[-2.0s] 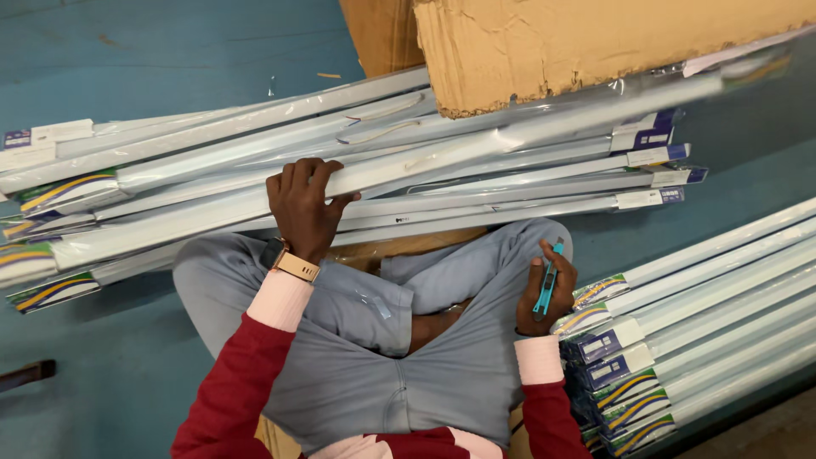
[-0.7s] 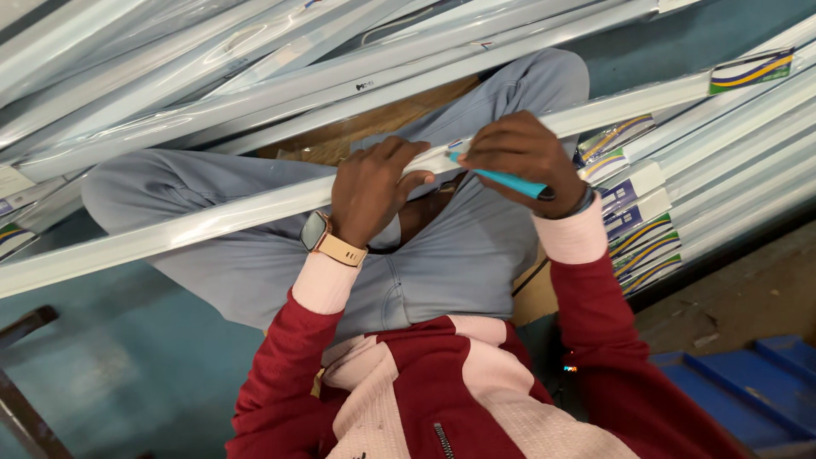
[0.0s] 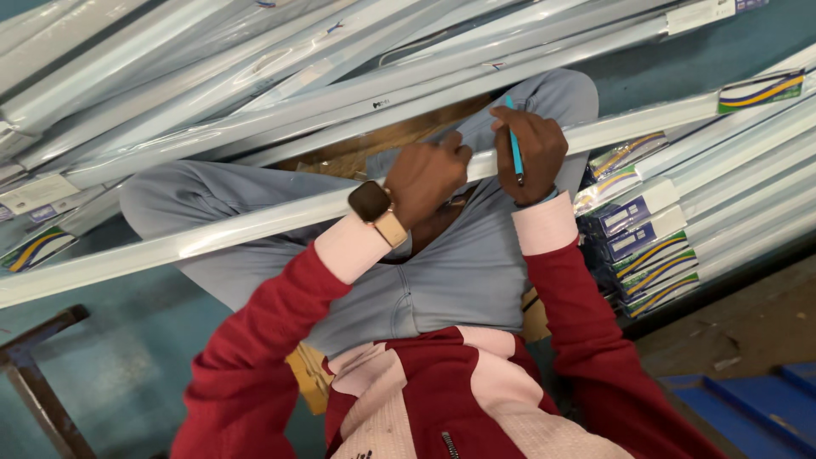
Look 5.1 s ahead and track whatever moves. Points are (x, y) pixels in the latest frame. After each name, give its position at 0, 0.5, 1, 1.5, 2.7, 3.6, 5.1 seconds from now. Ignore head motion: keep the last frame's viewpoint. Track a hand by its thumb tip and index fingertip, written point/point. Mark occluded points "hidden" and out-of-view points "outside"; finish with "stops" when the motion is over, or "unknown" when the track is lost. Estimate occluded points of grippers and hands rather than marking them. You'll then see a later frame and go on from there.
teal utility knife: (515, 143) (515, 147) (518, 137) (515, 139) (599, 175) (534, 166) (515, 175)
plastic-wrapped white tube light: (370, 198) (378, 190) (385, 181) (386, 183) (395, 116) (348, 12) (369, 24)
left hand: (458, 181)/(455, 166) (464, 166)/(459, 157) (475, 163)/(466, 149) (464, 155)/(458, 151) (319, 172)/(299, 128) (269, 52)/outside unknown
right hand: (502, 126)/(493, 115) (511, 124)/(507, 109) (510, 118)/(502, 107) (513, 117)/(506, 105) (585, 129)/(590, 123) (514, 144)/(512, 135) (503, 152)/(500, 143)

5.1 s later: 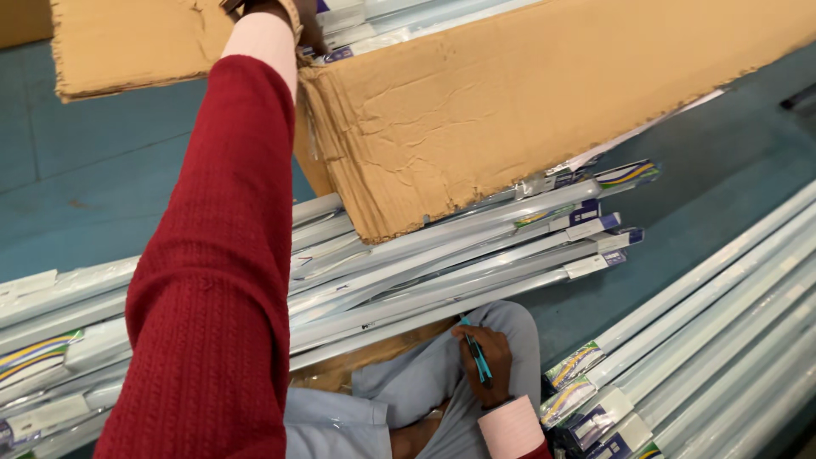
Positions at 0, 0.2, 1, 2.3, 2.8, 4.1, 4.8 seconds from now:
teal utility knife: (476, 353) (477, 348) (487, 338) (509, 425) (476, 430) (503, 398) (489, 371)
plastic-wrapped white tube light: hidden hidden (352, 241) (412, 403) (406, 394) stops
right hand: (464, 336)/(460, 330) (465, 334)/(461, 326) (466, 320)/(461, 313) (482, 405)/(484, 394) (456, 405)/(460, 395) (479, 378)/(481, 369) (471, 381)/(463, 367)

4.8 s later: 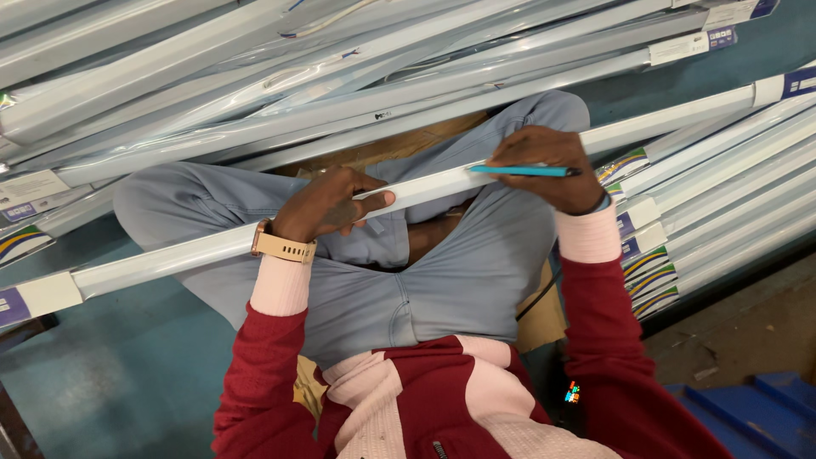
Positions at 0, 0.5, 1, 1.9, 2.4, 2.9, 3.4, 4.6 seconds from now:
teal utility knife: (525, 171) (550, 173) (515, 186) (547, 141) (514, 140) (514, 142) (519, 143) (440, 267)
plastic-wrapped white tube light: (414, 191) (415, 191) (416, 190) (420, 192) (416, 191) (418, 192) (425, 190) (394, 220)
left hand: (395, 197)/(386, 195) (396, 195)/(387, 195) (395, 196)/(387, 196) (473, 194)/(478, 168) (461, 188)/(464, 174) (475, 188)/(465, 176) (474, 173)/(469, 166) (356, 247)/(347, 215)
right hand: (498, 180)/(493, 162) (516, 185)/(516, 167) (484, 198)/(482, 180) (522, 128)/(518, 108) (501, 125)/(492, 108) (503, 127)/(495, 112) (505, 128)/(500, 111) (407, 256)/(404, 243)

